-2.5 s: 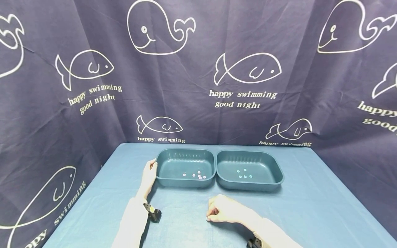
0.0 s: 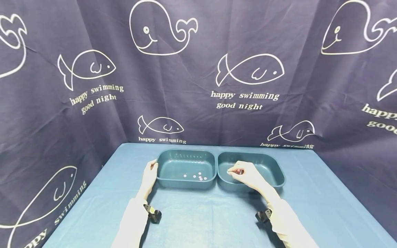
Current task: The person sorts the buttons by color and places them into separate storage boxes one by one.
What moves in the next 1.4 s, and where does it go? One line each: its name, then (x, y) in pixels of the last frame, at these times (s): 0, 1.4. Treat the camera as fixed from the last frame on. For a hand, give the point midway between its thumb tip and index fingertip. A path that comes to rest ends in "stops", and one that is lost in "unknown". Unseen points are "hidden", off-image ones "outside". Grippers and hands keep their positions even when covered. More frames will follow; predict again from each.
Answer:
right hand: (233, 174) (240, 170)

